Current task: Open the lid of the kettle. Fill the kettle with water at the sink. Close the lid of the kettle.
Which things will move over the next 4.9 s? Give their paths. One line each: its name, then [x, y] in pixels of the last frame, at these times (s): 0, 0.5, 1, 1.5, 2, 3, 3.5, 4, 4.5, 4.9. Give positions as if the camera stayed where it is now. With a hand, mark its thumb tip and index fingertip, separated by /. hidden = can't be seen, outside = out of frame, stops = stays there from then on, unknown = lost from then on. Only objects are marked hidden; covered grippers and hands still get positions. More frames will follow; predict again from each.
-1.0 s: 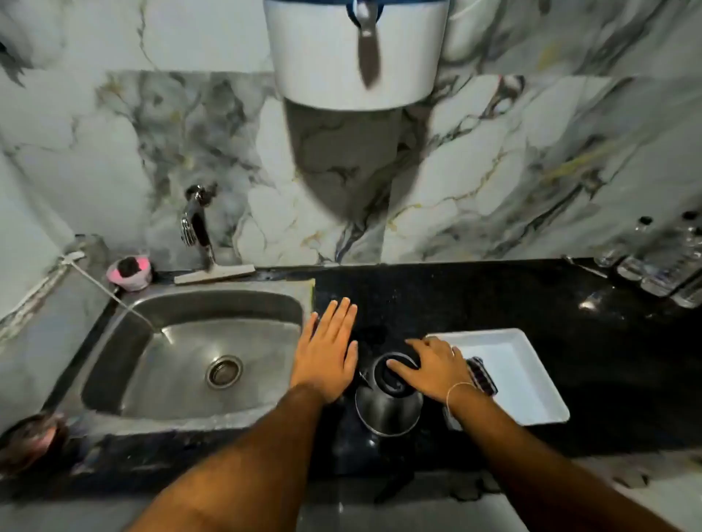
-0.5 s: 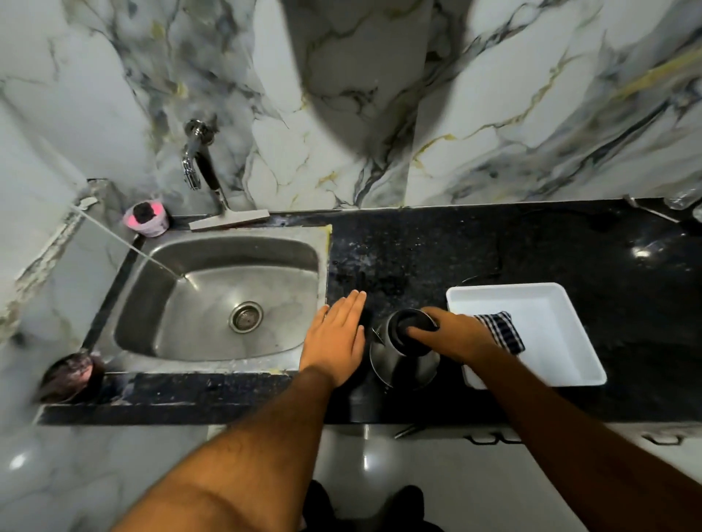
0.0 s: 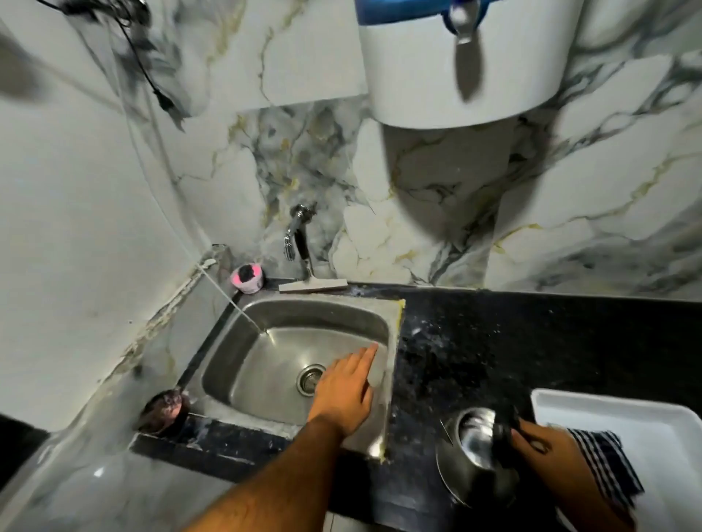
steel kettle with black hinged lid: [477, 457] [428, 364] [232, 237] [194, 208] [199, 224] [202, 218] [211, 226] [227, 223] [308, 265] [382, 315]
chrome tap handle: [290, 245] [253, 196] [210, 167] [182, 151] [186, 173] [174, 161] [178, 171] [96, 136] stops
left hand: [370, 382]/[372, 340] [265, 199]/[240, 210] [220, 177]/[204, 184] [186, 156]/[189, 163] [191, 185]/[199, 183] [196, 176]/[196, 178] [198, 177]/[189, 183] [181, 201]/[173, 181] [255, 250]/[255, 228] [325, 299]/[325, 274]
right hand: [503, 426]/[498, 425] [466, 344]/[456, 333] [266, 213]/[255, 213] [226, 191]/[211, 180] [226, 207]/[212, 197] [222, 194]/[235, 205] [231, 203]/[247, 216] [253, 198]/[266, 212] [336, 234]/[352, 261] [430, 277]/[421, 288]

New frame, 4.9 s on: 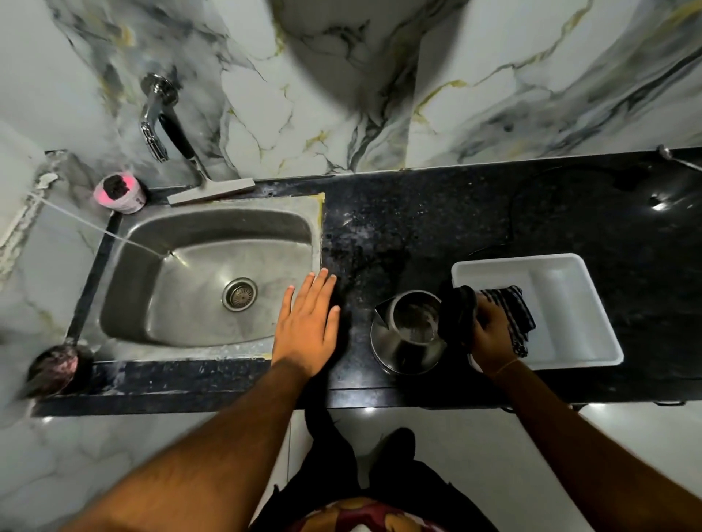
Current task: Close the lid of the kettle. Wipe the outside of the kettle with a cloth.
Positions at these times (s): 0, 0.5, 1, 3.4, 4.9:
steel kettle with black hinged lid: [411, 332] [423, 350] [371, 383] [436, 358] [365, 393]
black and white checked cloth: [510, 316] [510, 316] [433, 315] [383, 359] [410, 454]
left hand: [333, 308]/[330, 276] [356, 311]/[352, 278] [381, 328]/[377, 316] [458, 307]/[457, 322] [394, 348]/[387, 362]
right hand: [467, 288]/[452, 299] [429, 335]/[449, 317] [385, 316]/[399, 326] [410, 357]/[400, 340] [433, 463]/[419, 444]

